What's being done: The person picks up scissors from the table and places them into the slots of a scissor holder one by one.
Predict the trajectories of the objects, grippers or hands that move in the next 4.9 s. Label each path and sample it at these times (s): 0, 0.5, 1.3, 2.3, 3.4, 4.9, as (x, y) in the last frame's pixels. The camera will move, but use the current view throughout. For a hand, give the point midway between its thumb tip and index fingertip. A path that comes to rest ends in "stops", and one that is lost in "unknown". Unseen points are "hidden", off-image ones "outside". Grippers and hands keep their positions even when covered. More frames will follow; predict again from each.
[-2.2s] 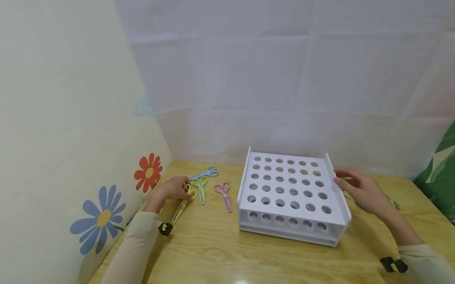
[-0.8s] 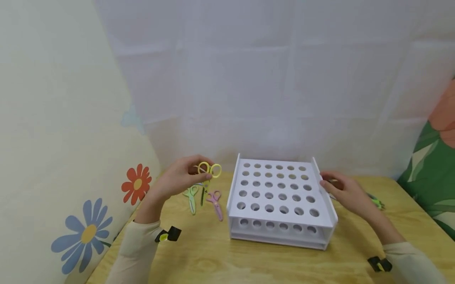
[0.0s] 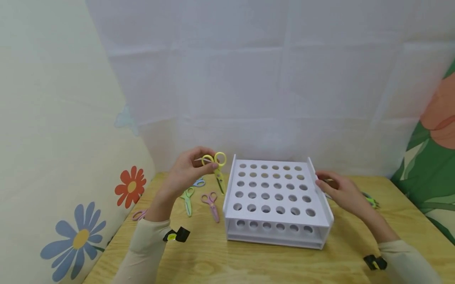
yellow scissors: hidden (224, 171) (234, 183) (238, 191) stops

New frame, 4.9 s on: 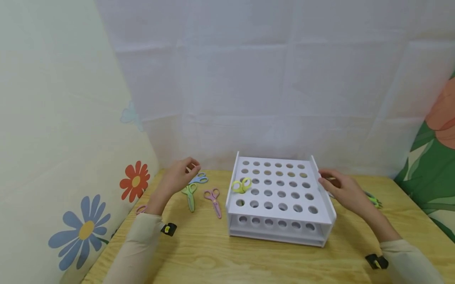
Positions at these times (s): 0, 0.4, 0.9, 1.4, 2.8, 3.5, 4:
light green scissors: (190, 196) (190, 196) (190, 200) (185, 200) (187, 201) (194, 192) (197, 187)
left hand: (193, 167) (186, 176) (183, 192) (180, 195) (185, 185) (188, 179) (188, 173)

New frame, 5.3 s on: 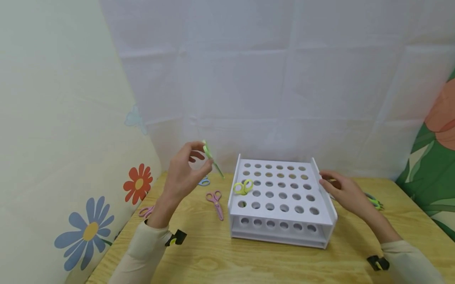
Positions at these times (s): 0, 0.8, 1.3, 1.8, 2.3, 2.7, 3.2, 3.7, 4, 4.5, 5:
light green scissors: (212, 159) (239, 182) (240, 192) (240, 201) stops
left hand: (201, 154) (226, 180) (230, 190) (231, 200) (235, 206) (233, 202) (234, 199) (231, 186) (224, 175) (212, 173) (207, 180)

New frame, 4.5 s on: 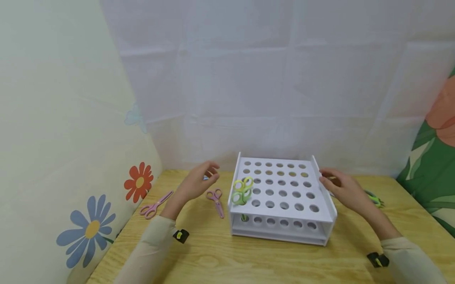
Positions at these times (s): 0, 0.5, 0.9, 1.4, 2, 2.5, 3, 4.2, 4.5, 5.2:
left hand: (212, 172) (207, 178) (205, 186) (204, 194) (203, 196) (203, 196) (205, 194) (208, 187) stops

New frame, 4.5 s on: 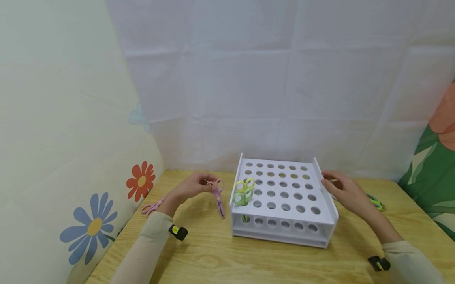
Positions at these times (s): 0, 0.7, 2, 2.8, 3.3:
small pink-purple scissors: (218, 197) (218, 195) (215, 180) (217, 169) (224, 164)
left hand: (210, 185) (211, 185) (208, 173) (205, 163) (209, 160)

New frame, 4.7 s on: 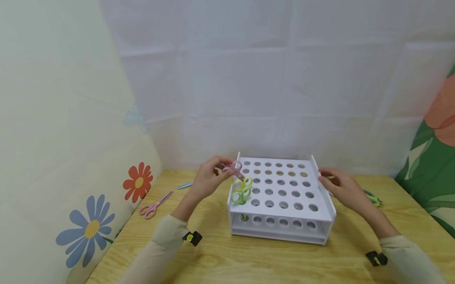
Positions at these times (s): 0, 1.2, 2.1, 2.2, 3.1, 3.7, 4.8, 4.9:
light blue scissors: (186, 185) (186, 185) (186, 185) (186, 185) (186, 185) (208, 182) stops

